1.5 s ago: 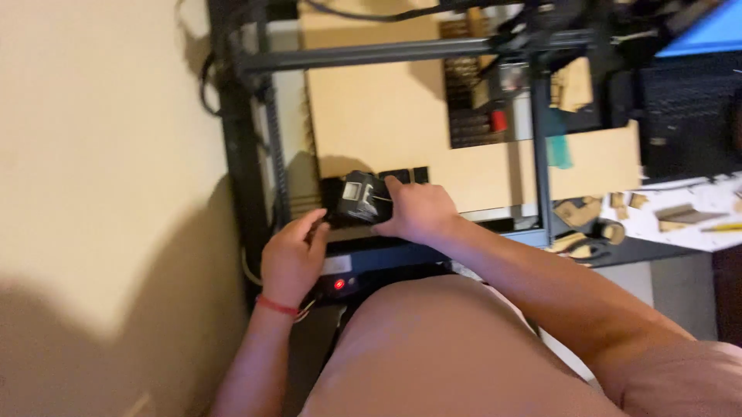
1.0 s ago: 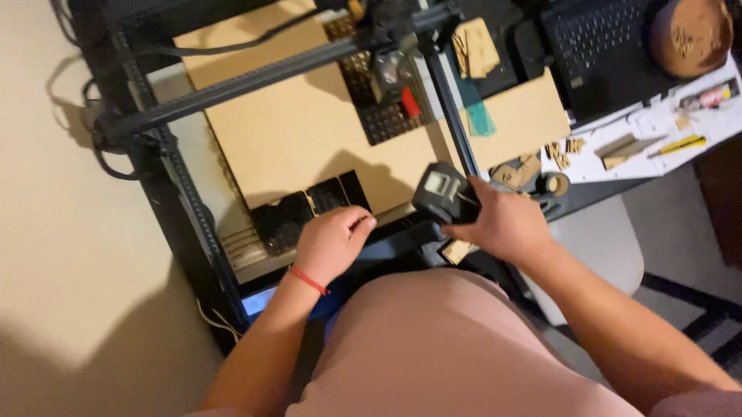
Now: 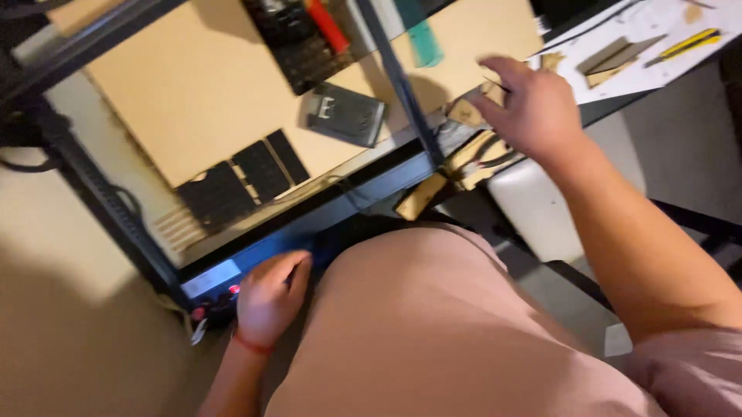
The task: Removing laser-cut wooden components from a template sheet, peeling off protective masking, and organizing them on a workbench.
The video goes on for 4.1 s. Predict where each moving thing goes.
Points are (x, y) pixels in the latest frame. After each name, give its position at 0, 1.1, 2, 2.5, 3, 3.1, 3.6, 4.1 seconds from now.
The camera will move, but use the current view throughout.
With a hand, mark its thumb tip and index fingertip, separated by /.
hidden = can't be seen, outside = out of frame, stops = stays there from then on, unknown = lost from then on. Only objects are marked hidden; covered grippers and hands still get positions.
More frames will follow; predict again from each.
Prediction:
black-handled pliers: (481, 156) (422, 219) (212, 227) (206, 225) (205, 224) stops
thin wooden stick: hidden (483, 229) (323, 206) (318, 208) (315, 206) (314, 206) (335, 149) (363, 144)
left hand: (307, 261)/(308, 259) (441, 263)/(414, 237) (184, 222)/(188, 237) (176, 217)/(185, 223) (172, 213)/(176, 220) (173, 209)/(172, 215) (174, 209)/(168, 211) (171, 207)/(165, 208)
right hand: (476, 99)/(484, 63) (483, 268)/(440, 233) (313, 216)/(306, 205) (307, 216)/(302, 206) (304, 216)/(300, 205) (303, 215)/(299, 206) (326, 165)/(322, 150) (347, 156)/(345, 145)

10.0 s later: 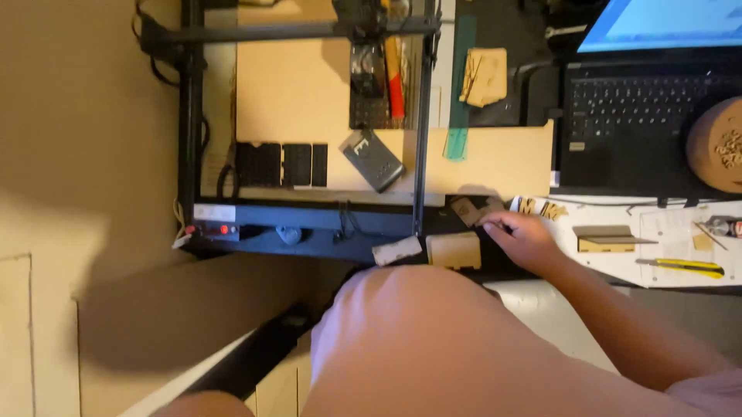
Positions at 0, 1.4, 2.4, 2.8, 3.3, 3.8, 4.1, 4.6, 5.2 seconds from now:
black-handled pliers: (228, 174) (228, 174) (228, 174) (228, 174) (228, 174) (216, 169) (208, 165) (193, 159) (190, 161)
hammer with red-tipped wooden handle: (393, 70) (370, 98) (385, 116) (408, 204) (277, 203) (249, 173) (267, 178) (258, 165) (256, 162)
thin wooden stick: (504, 227) hidden hidden hidden hidden (268, 186) (285, 188) (273, 173) (267, 168)
right hand: (486, 227)/(484, 222) (368, 114)/(383, 121) (399, 169)/(400, 184) (426, 285)/(420, 292) (356, 234)/(361, 229) (274, 189)/(286, 182) (291, 186)/(299, 180) (276, 177)/(283, 167) (267, 172)/(279, 165)

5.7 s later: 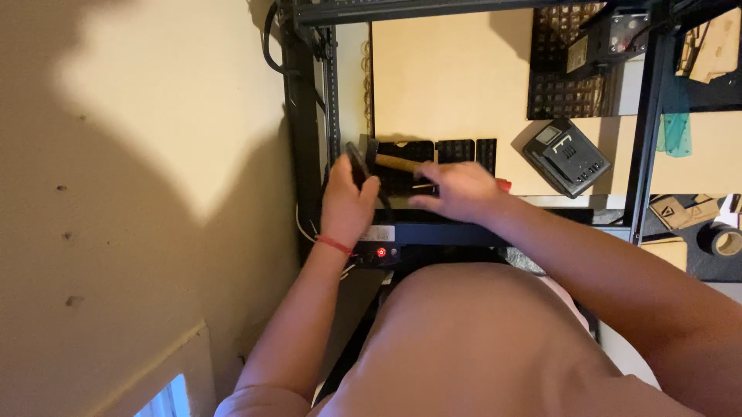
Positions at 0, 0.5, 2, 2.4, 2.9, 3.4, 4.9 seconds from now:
black-handled pliers: (365, 174) (474, 161) (598, 212) (593, 218) (596, 225) (588, 232) (458, 225)
hammer with red-tipped wooden handle: (408, 167) (425, 170) (431, 171) stops
left hand: (374, 177)/(352, 154) (389, 153)/(368, 134) (386, 106)/(371, 75) (388, 104)/(371, 72) (388, 103)/(371, 72) (385, 125)/(369, 99) (449, 217)/(475, 216)
right hand: (415, 199)/(422, 173) (480, 198)/(493, 206) (601, 269)/(597, 281) (600, 278)/(594, 289) (603, 287)/(599, 302) (602, 289)/(597, 302) (635, 274)/(613, 271)

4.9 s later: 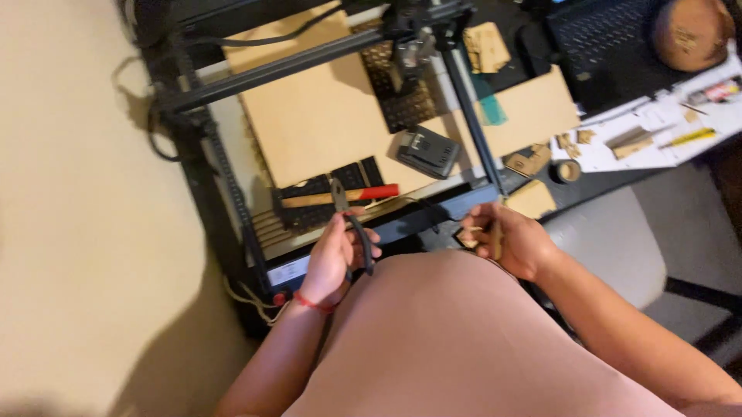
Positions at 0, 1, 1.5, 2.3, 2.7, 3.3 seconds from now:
black-handled pliers: (350, 222) (414, 215) (468, 208) (542, 156) (541, 179) (527, 187)
thin wooden stick: (473, 229) (546, 159) (557, 168) hidden hidden (564, 217)
left hand: (336, 216)/(360, 210) (410, 208)/(420, 206) (475, 205)/(471, 196) (540, 170)/(511, 150) (444, 76)/(376, 68) (419, 68)/(395, 56)
right hand: (488, 207)/(473, 211) (539, 162)/(527, 163) (546, 177)/(534, 169) (550, 189)/(545, 163) (546, 204)/(560, 187) (546, 221)/(567, 200)

